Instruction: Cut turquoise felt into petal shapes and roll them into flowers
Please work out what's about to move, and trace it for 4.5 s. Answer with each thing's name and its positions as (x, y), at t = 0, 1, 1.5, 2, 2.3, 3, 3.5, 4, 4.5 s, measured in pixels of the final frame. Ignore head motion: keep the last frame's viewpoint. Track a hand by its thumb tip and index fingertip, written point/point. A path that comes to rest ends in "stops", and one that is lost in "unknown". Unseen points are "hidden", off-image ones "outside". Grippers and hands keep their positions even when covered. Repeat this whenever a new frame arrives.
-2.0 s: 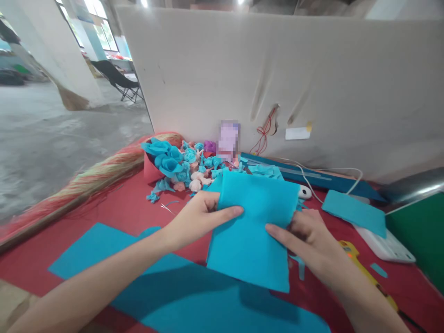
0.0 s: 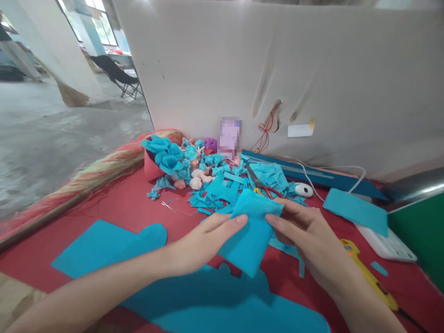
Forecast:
folded turquoise felt piece: (251, 231) (252, 272) (250, 287) (259, 236) (245, 226) (243, 228) (243, 223) (241, 249) (236, 224)
left hand: (250, 217)/(256, 233) (239, 219)/(250, 214) (236, 251)/(257, 252) (246, 237)/(255, 237) (250, 227)/(253, 238) (250, 226)/(249, 241) (250, 220)/(259, 229) (249, 230)/(243, 236) (240, 206)/(230, 213)
right hand: (263, 216)/(257, 210) (256, 230)/(252, 235) (241, 232)/(248, 238) unknown

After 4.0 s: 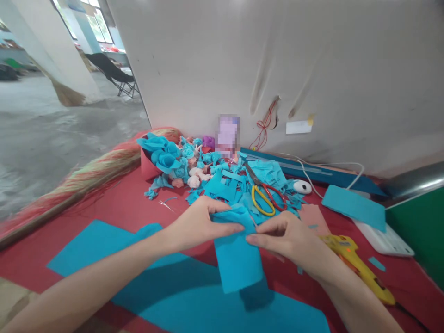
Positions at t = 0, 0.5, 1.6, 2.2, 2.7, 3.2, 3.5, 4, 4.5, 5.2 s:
folded turquoise felt piece: (238, 248) (233, 223) (231, 211) (253, 267) (253, 286) (261, 284) (251, 288) (253, 247) (250, 243) (254, 231)
left hand: (246, 228)/(241, 234) (237, 204)/(227, 212) (230, 191)/(228, 193) (248, 237)/(249, 228) (251, 271)/(252, 280) (250, 261)/(251, 259) (251, 278)/(236, 282) (247, 239)/(254, 205) (248, 236)/(248, 259) (242, 216)/(236, 219)
right hand: (244, 236)/(284, 251) (264, 225)/(262, 239) (267, 231)/(260, 246) (264, 243)/(268, 268) (260, 260)/(262, 285) unknown

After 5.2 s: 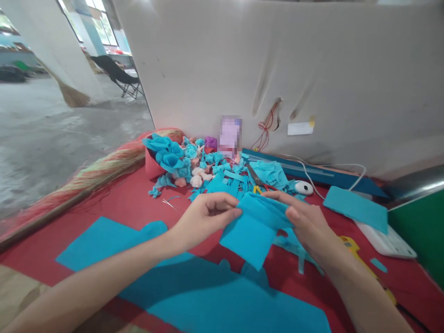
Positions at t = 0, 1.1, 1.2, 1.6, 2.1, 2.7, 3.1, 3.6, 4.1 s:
folded turquoise felt piece: (255, 228) (253, 233) (254, 231) (250, 229) (251, 225) (255, 242) (250, 239) (268, 239) (253, 223)
left hand: (244, 213)/(238, 217) (230, 208)/(235, 218) (230, 208)/(235, 219) (231, 208)/(235, 215) (244, 217)/(246, 207) (247, 241)/(252, 236) (248, 228)/(247, 238) (246, 220)/(244, 218) (256, 227)/(248, 218)
right hand: (273, 209)/(252, 203) (269, 224)/(260, 234) (271, 225)/(260, 236) (269, 222)/(257, 242) (270, 216)/(251, 216) (254, 223)/(255, 237) (249, 217)/(251, 231) (262, 213)/(267, 227) (257, 204)/(255, 209)

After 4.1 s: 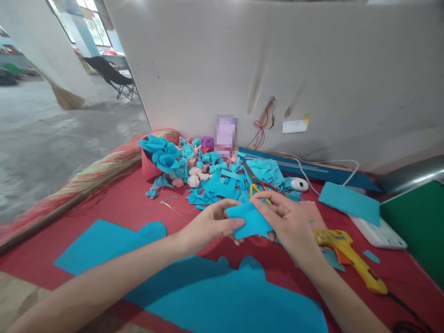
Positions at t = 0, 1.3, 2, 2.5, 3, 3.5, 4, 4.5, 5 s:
folded turquoise felt piece: (248, 220) (226, 195) (207, 171) (215, 177) (218, 183) (219, 184) (217, 186) (214, 191) (216, 193)
scissors with yellow and red handles: (253, 182) (254, 182) (250, 199) (245, 217) (244, 217) (244, 218) (242, 221) (240, 219) (242, 215)
left hand: (250, 223)/(243, 216) (235, 201)/(223, 213) (212, 174)/(213, 178) (220, 181)/(221, 189) (225, 187)/(226, 195) (226, 187)/(225, 196) (220, 184)/(212, 202) (227, 192)/(221, 208) (229, 191)/(213, 206)
right hand: (252, 202)/(250, 207) (257, 187)/(260, 181) unknown

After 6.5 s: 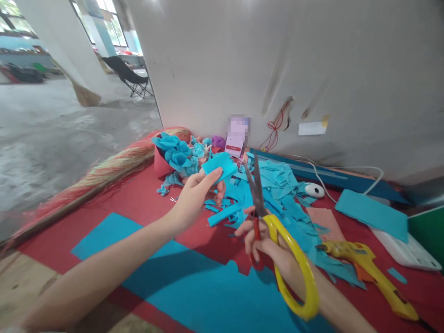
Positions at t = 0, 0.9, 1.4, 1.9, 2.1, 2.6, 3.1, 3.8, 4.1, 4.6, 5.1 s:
folded turquoise felt piece: (220, 167) (229, 184) (228, 184) (227, 184) (227, 184) (228, 181) (228, 191) (228, 194) (228, 196) (236, 207) (248, 220)
scissors with yellow and red handles: (262, 213) (254, 222) (249, 227) (249, 227) (250, 229) (248, 228) (249, 229) (246, 230) (247, 227) (277, 203) (296, 202)
left hand: (225, 170)/(219, 193) (234, 183)/(229, 205) (234, 182)/(225, 203) (234, 183)/(225, 203) (233, 183)/(224, 203) (232, 181)/(225, 205) (238, 190)/(226, 213) (239, 193)/(227, 214) (241, 196)/(225, 216) (245, 209)/(225, 228) (254, 229)/(234, 247)

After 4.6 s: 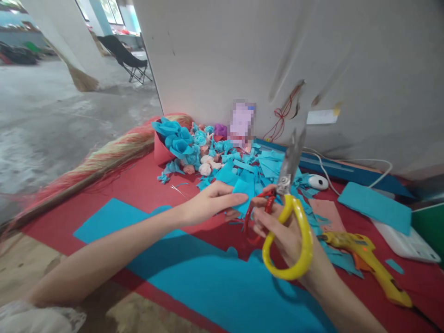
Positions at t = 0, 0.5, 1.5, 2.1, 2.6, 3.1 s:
folded turquoise felt piece: (239, 194) (252, 208) (254, 197) (230, 165) (235, 175) (234, 176)
scissors with yellow and red handles: (284, 191) (305, 191) (316, 192) (274, 212) (273, 216) hidden
left hand: (250, 197)/(227, 216) (258, 217)/(237, 234) (255, 201)/(246, 224) (231, 167)/(227, 196) (236, 176)/(225, 201) (239, 178)/(226, 203)
right hand: (255, 207)/(260, 196) (265, 207)/(271, 205) (284, 192)/(284, 196) (266, 227)/(256, 218) (264, 229)/(254, 223) unknown

